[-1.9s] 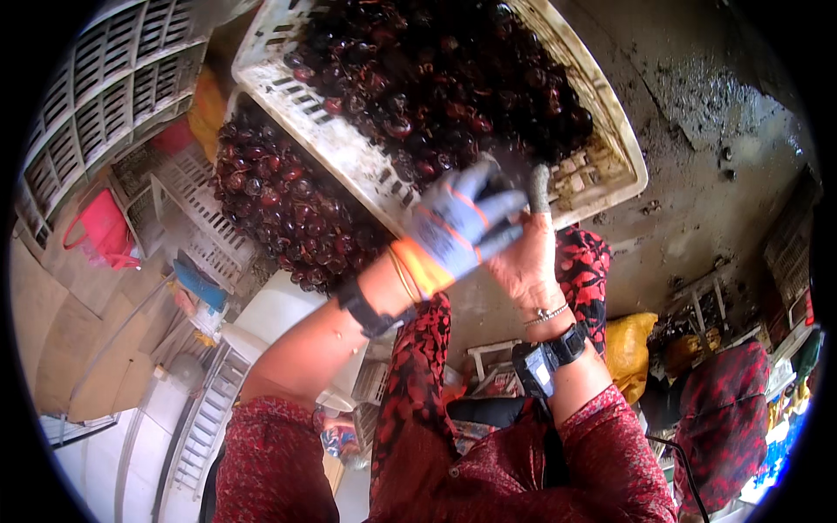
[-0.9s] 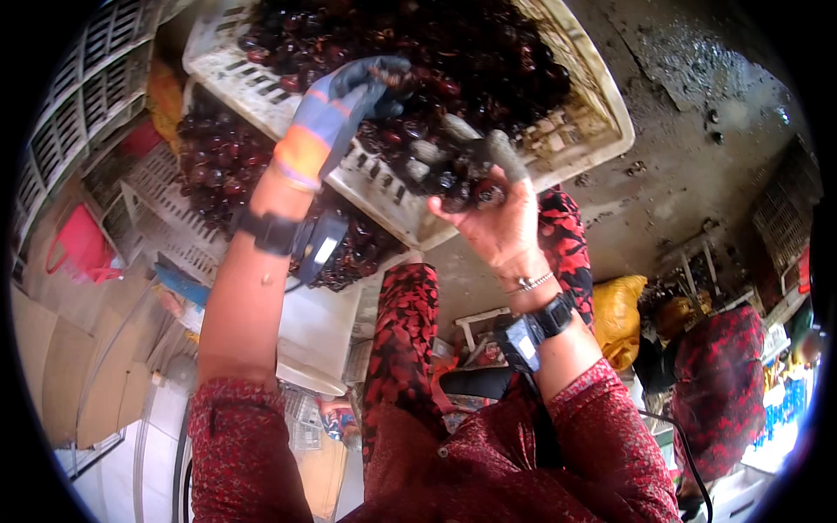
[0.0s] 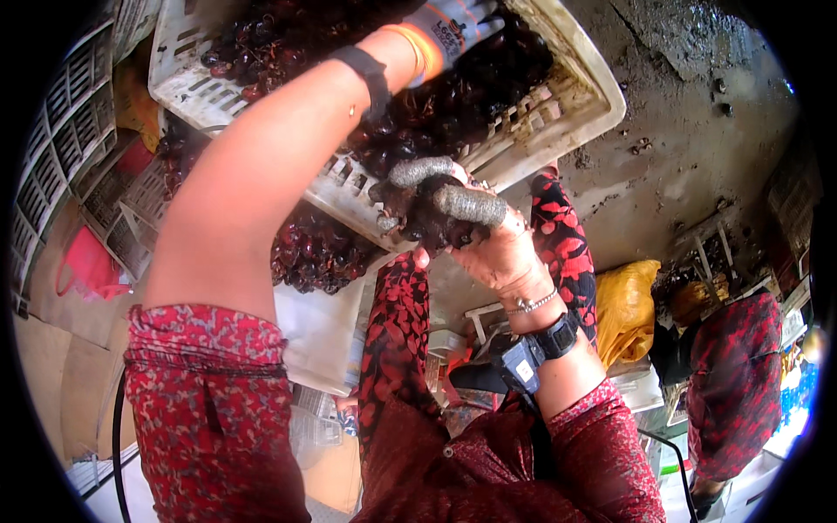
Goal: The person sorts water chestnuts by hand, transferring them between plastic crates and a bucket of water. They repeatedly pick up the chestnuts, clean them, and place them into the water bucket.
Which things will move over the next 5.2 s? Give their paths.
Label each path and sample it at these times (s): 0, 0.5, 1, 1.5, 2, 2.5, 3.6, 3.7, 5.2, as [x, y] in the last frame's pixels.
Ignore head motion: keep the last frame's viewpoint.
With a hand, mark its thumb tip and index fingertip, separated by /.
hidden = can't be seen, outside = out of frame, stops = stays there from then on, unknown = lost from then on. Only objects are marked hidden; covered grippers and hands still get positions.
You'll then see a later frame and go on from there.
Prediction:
handful of dark water chestnuts: [434, 220] [418, 233] [416, 234] [423, 221] [415, 219] [436, 209] [417, 213] [418, 214] [430, 220]
left hand: [469, 48]/[497, 17] [345, 44]/[366, 1] [237, 86]/[232, 49] [216, 91]/[217, 64] [298, 85]/[285, 64] [453, 20]/[465, 9] [291, 85]/[295, 50] [292, 85]/[294, 55] [312, 34]/outside
right hand: [456, 188]/[404, 175] [415, 232]/[386, 221] [436, 201]/[389, 205] [444, 190]/[399, 189] [440, 187]/[398, 183] [452, 184]/[409, 177] [432, 182]/[392, 179] [432, 184]/[392, 181] [449, 191]/[404, 184]

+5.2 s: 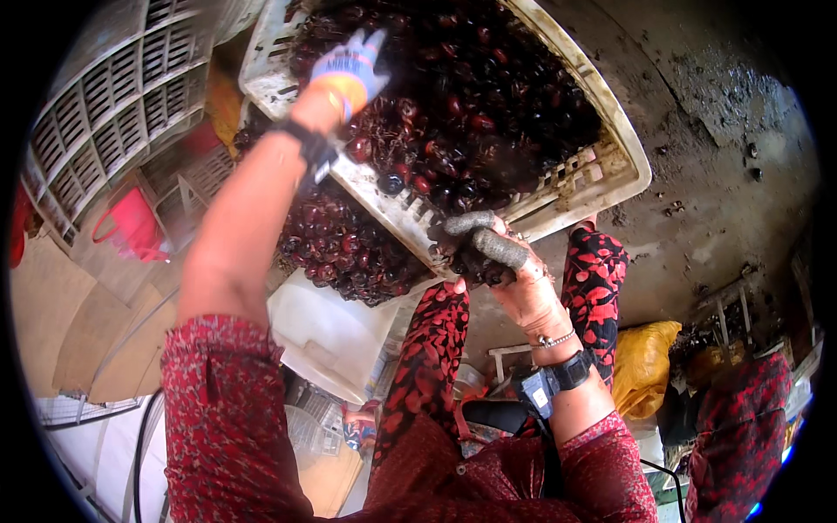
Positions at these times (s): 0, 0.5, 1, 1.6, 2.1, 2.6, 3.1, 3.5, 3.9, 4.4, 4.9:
handful of dark water chestnuts: [476, 259] [480, 256] [477, 260] [473, 261] [471, 263] [469, 260] [460, 267] [473, 260] [475, 260] [481, 255] [497, 241]
clump of water chestnut scraps and roots: hidden hidden hidden hidden [398, 156] [395, 164] [356, 183] [203, 92] hidden hidden hidden
small clump of water chestnuts with roots: hidden hidden hidden hidden hidden hidden hidden hidden hidden [408, 156] [459, 233]
left hand: [384, 76]/[386, 32] [319, 94]/[319, 70] [338, 95]/[334, 50] [408, 155]/[408, 111] [374, 129]/[404, 125] [379, 149]/[392, 136] [365, 146]/[366, 147] [303, 52]/[308, 39] [392, 133]/[382, 109] [415, 127]/[430, 130] [451, 199]/[473, 204]
right hand: [495, 236]/[457, 226] [489, 236]/[458, 224] [486, 241]/[457, 230] [489, 239]/[458, 228] [482, 243]/[453, 228] [482, 241]/[453, 225] [475, 239]/[449, 229] [484, 237]/[455, 225] [491, 235]/[461, 222] [494, 228]/[466, 215] [527, 217]/[503, 197]

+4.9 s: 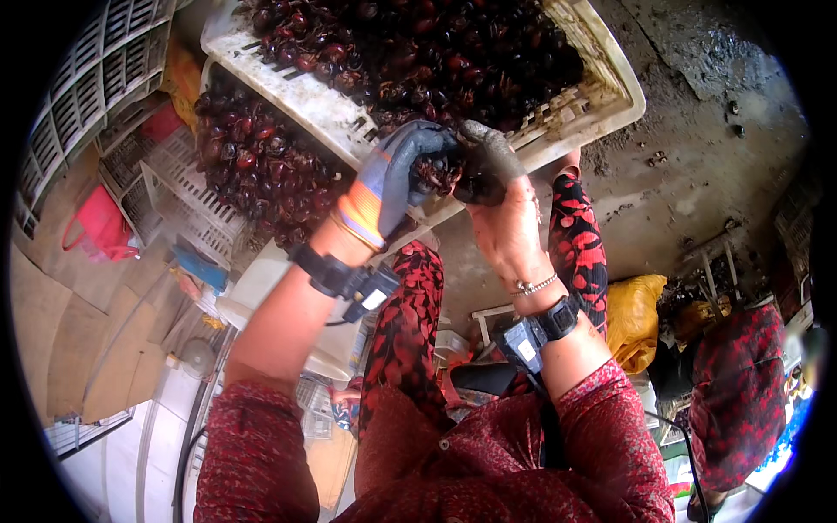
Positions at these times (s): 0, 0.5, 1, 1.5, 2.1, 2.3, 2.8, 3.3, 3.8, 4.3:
handful of dark water chestnuts: [476, 178] [444, 251] [289, 330] hidden hidden hidden hidden hidden hidden hidden
left hand: [423, 136]/[447, 141] [470, 228]/[476, 197] [293, 273]/[310, 250] [178, 300]/[178, 281] [268, 224]/[263, 207] [330, 209]/[316, 180] [393, 183]/[379, 158] [393, 189]/[381, 164] [413, 186]/[400, 165] [369, 198]/[368, 186]
right hand: [507, 150]/[479, 132] [429, 242]/[446, 197] [263, 358]/[233, 321] [364, 326]/[365, 302] [466, 316]/[457, 299] [481, 306]/[474, 290] [421, 233]/[427, 210] [415, 244]/[420, 211] [429, 237]/[444, 203] [441, 237]/[447, 203]

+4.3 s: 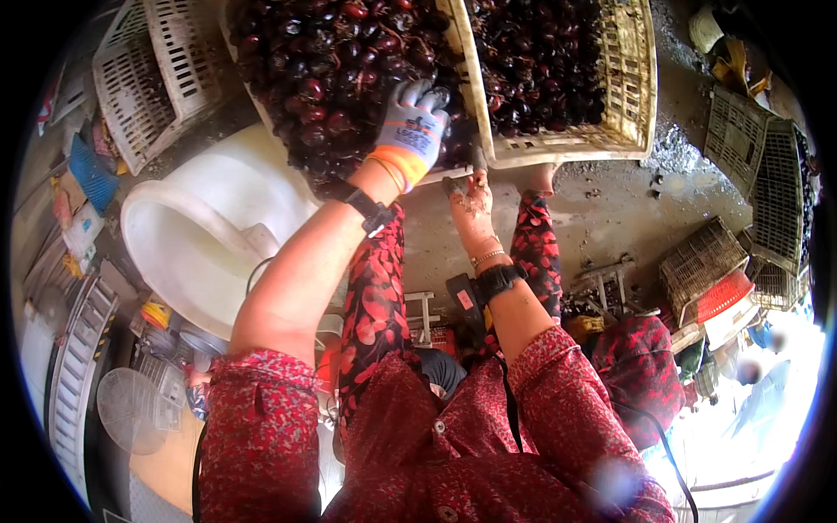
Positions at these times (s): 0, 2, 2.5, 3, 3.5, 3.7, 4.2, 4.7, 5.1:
dark water chestnut: [437, 97] [173, 202] [190, 236] hidden hidden hidden hidden hidden hidden
left hand: [448, 121]/[449, 112] [152, 194]/[181, 155] [172, 216]/[187, 204] [123, 174]/[125, 157] [195, 206]/[171, 166] [246, 214]/[233, 178] [497, 205]/[500, 228] [484, 187]/[485, 177] [564, 155]/[538, 141]
right hand: [456, 190]/[470, 163] [465, 204]/[464, 187] [538, 262]/[542, 250] [526, 291]/[528, 281] [543, 302]/[543, 297] [565, 294]/[563, 284] [645, 291]/[655, 279] [689, 238]/[683, 228] [738, 166]/[733, 157]

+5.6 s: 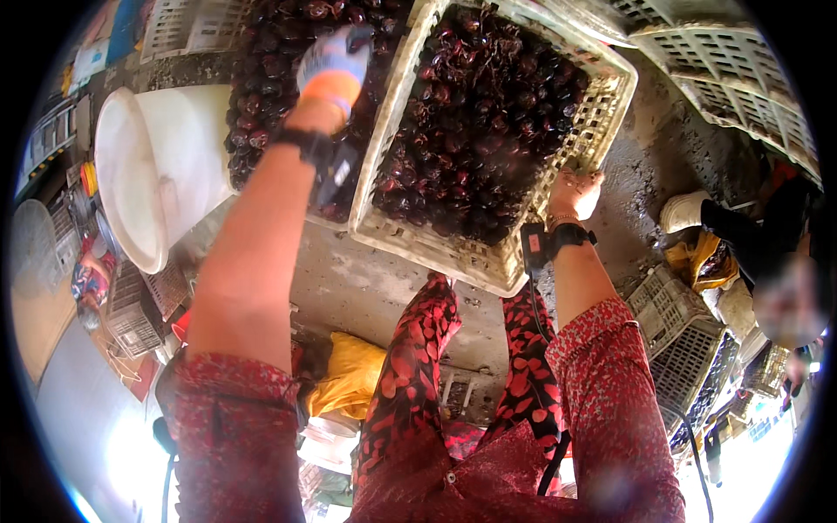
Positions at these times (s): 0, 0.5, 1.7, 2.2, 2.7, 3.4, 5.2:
cream plastic crate partly filled with water chestnuts: [487, 137] [500, 131] [506, 139] [501, 140] [491, 146] [488, 155] [517, 208]
left hand: [373, 49]/[367, 35] [400, 31]/[402, 12] [503, 42]/[488, 18] [461, 197]/[462, 171] [401, 132]/[371, 106] [389, 117]/[369, 124] [446, 201]/[429, 201]
right hand: [570, 162]/[581, 168] [575, 176]/[591, 179] [569, 174]/[564, 169] [578, 182]/[569, 173] [568, 173]/[582, 169] [566, 173]/[572, 180] [597, 246]/[593, 237]

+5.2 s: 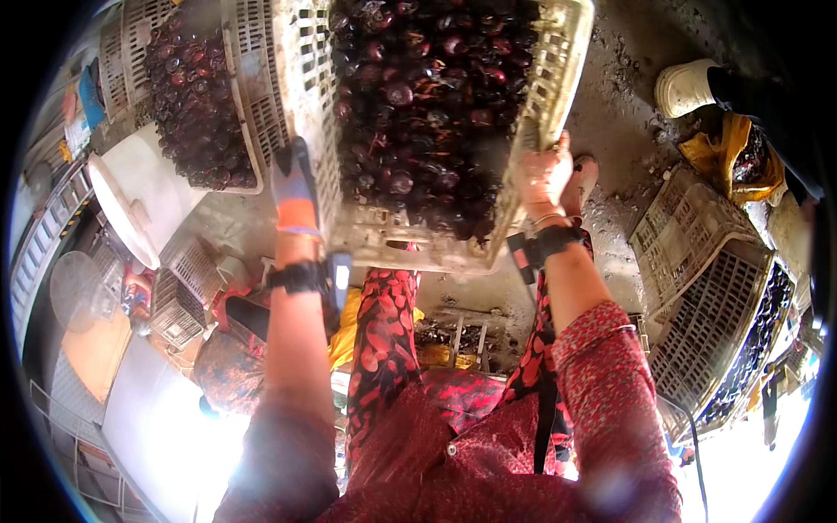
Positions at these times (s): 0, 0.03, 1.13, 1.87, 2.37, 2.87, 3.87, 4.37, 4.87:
cream plastic crate partly filled with water chestnuts: [429, 120] [442, 120] [421, 121] [419, 115] [444, 106] [393, 125] [399, 100] stops
left hand: [304, 143]/[303, 148] [314, 145]/[314, 150] [298, 125]/[294, 116] [363, 226]/[360, 212] [326, 224]/[329, 219] [334, 151]/[325, 142] [229, 189]/[212, 177] [209, 141]/[192, 128] [236, 103]/[237, 89]
right hand: [556, 141]/[550, 131] [571, 141]/[560, 135] [571, 133]/[551, 115] [562, 130]/[555, 116] [575, 138]/[579, 140] [553, 151]/[562, 131] [557, 184]/[560, 168] [501, 282]/[505, 266] [438, 274]/[440, 250]

